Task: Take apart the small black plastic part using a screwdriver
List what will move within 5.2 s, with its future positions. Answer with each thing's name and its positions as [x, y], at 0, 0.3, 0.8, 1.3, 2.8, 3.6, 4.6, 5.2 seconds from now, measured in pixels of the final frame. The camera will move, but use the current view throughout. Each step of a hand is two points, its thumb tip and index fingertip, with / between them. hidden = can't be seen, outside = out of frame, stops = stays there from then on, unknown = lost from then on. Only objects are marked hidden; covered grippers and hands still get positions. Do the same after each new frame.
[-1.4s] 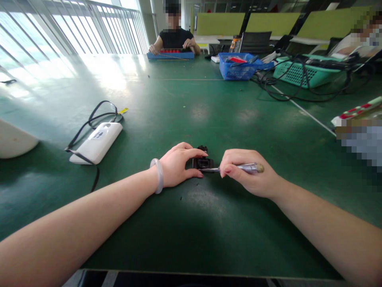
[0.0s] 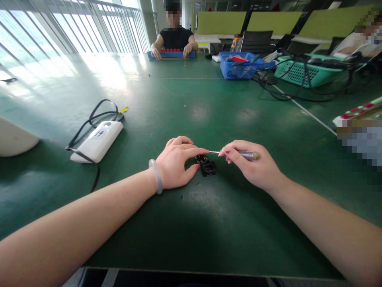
clear-handled screwdriver: [234, 154] [232, 153] [232, 153] [231, 152] [233, 152] [233, 152] [239, 166] [224, 183]
black rectangular plastic frame: [193, 159] [192, 155] hidden hidden [205, 155] [202, 159] [198, 156] [199, 157]
black plastic socket housing: [208, 168] [208, 168] [208, 168] [208, 170] [199, 158] [200, 160] [200, 156] [200, 156]
round black insert with metal pins: [201, 159] [200, 153] [210, 165] [210, 165] [199, 156] [201, 157] [200, 153] [201, 153]
left hand: [196, 164]/[209, 153] [198, 156]/[203, 151] [205, 165]/[214, 160] [203, 165]/[212, 163] [199, 161]/[211, 145] [198, 162]/[210, 146] [198, 162]/[200, 148] [199, 162]/[200, 148]
right hand: [224, 150]/[220, 157] [224, 148]/[220, 156] [224, 148]/[221, 155] [224, 148]/[221, 155] [225, 147]/[222, 154] [225, 148]/[222, 155] [231, 163]/[228, 174] [214, 191]/[219, 189]

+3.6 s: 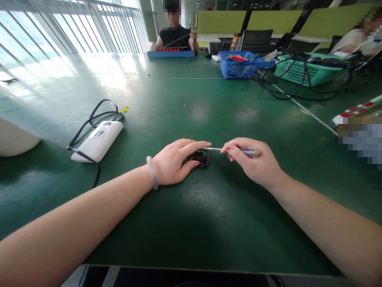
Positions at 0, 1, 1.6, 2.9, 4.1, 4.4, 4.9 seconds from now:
clear-handled screwdriver: [233, 151] [238, 164] [223, 181] [238, 163] [237, 145] [233, 148] [232, 147]
left hand: [198, 161]/[210, 145] [198, 161]/[200, 147] [198, 161]/[200, 147] [198, 161]/[202, 143] stops
right hand: [225, 146]/[222, 154] [230, 161]/[227, 173] [214, 189]/[219, 187] [228, 161]/[227, 170] [237, 129]/[235, 145] [233, 132]/[232, 147] [233, 130]/[231, 144]

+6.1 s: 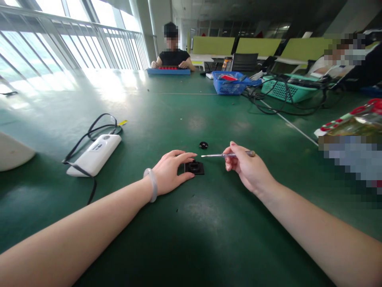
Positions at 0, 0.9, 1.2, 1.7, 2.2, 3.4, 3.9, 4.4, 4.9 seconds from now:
clear-handled screwdriver: [229, 155] [228, 175] [224, 178] [232, 148] [227, 155] [217, 161] stops
black rectangular plastic frame: [194, 168] [194, 168] [194, 168] [192, 158] [179, 154] stops
round black insert with metal pins: [204, 145] [204, 145] [204, 145] [204, 145] [196, 147] [187, 155] [194, 161] stops
left hand: [193, 173]/[196, 155] [192, 174]/[195, 160] [192, 175]/[195, 160] [190, 162]/[193, 148] [178, 157]/[183, 148] [187, 156]/[189, 151] [195, 165]/[198, 162] stops
right hand: [229, 142]/[225, 155] [218, 170]/[220, 183] [214, 179]/[215, 188] [229, 147]/[225, 151] [228, 147]/[221, 157] [217, 160]/[210, 163] [216, 161]/[211, 164] stops

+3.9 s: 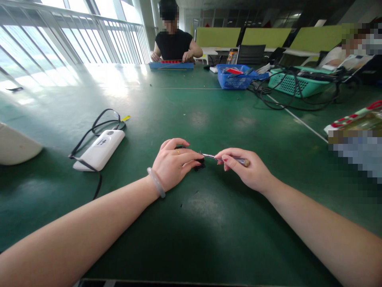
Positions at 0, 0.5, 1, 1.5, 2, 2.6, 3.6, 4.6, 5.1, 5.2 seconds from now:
clear-handled screwdriver: [223, 159] [223, 159] [222, 160] [222, 159] [224, 158] [226, 157] [232, 184] [227, 187] [229, 187] [230, 185]
black rectangular plastic frame: [181, 149] [181, 149] [181, 149] [181, 149] [183, 151] [199, 162] stops
left hand: [199, 161]/[202, 158] [199, 160]/[202, 158] [199, 160]/[203, 159] [197, 160]/[204, 159] [181, 153]/[189, 141] [201, 170]/[207, 151] [200, 170]/[201, 156] stops
right hand: [222, 157]/[215, 160] [221, 158]/[215, 160] [220, 158]/[214, 160] [220, 159]/[214, 161] [222, 157]/[215, 159] [223, 153]/[217, 157] [218, 191]/[222, 192] [216, 195]/[221, 193] [217, 194]/[223, 193] [218, 192]/[223, 192]

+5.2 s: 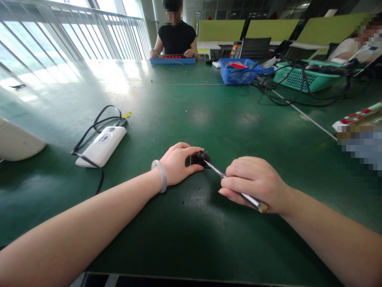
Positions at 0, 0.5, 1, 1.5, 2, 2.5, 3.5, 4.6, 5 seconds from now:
clear-handled screwdriver: [234, 183] [235, 179] [241, 172] [233, 155] [237, 163] [236, 170] [229, 156] [234, 156] [234, 158]
black rectangular plastic frame: [200, 160] [200, 162] [200, 162] [200, 162] [201, 162] [201, 162] [189, 150] hidden hidden
round black insert with metal pins: [203, 155] [205, 155] [205, 150] [205, 150] [206, 147] [206, 147] [200, 149] [193, 149] [193, 144]
left hand: [203, 166]/[204, 150] [202, 166]/[204, 152] [202, 166]/[202, 148] [200, 166]/[204, 143] [199, 167]/[205, 153] [200, 168]/[205, 152] [185, 152]/[193, 146] [194, 153]/[197, 145] [191, 147]/[197, 141]
right hand: [221, 190]/[226, 189] [223, 184]/[226, 185] [227, 175]/[229, 179] [224, 158]/[224, 160] [229, 157]/[229, 169] [227, 169]/[226, 178] [225, 155]/[221, 159] [232, 154]/[225, 159] [230, 158]/[224, 161]

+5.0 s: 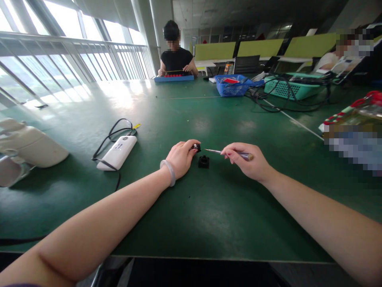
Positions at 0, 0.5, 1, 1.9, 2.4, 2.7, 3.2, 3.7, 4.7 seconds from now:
clear-handled screwdriver: [229, 154] [230, 153] [230, 151] [230, 151] [243, 158] [237, 165] [234, 171] [227, 180] [223, 171]
round black insert with metal pins: [196, 147] [204, 156] [205, 159] [205, 158] [205, 160] [204, 161] [204, 161] [204, 160] [202, 156]
left hand: [195, 149]/[200, 144] [203, 158]/[209, 153] [204, 160]/[210, 154] [208, 164]/[210, 149] [209, 169]/[207, 155] [210, 172]/[207, 155] [207, 169]/[208, 154] [206, 166]/[208, 155] [199, 158]/[203, 149]
right hand: [226, 153]/[222, 157] [226, 153]/[222, 156] [226, 151]/[223, 153] [226, 151]/[222, 154] [238, 156]/[234, 165] [231, 167]/[228, 173] [228, 173]/[226, 179] [221, 183]/[228, 187] [215, 180]/[219, 178]

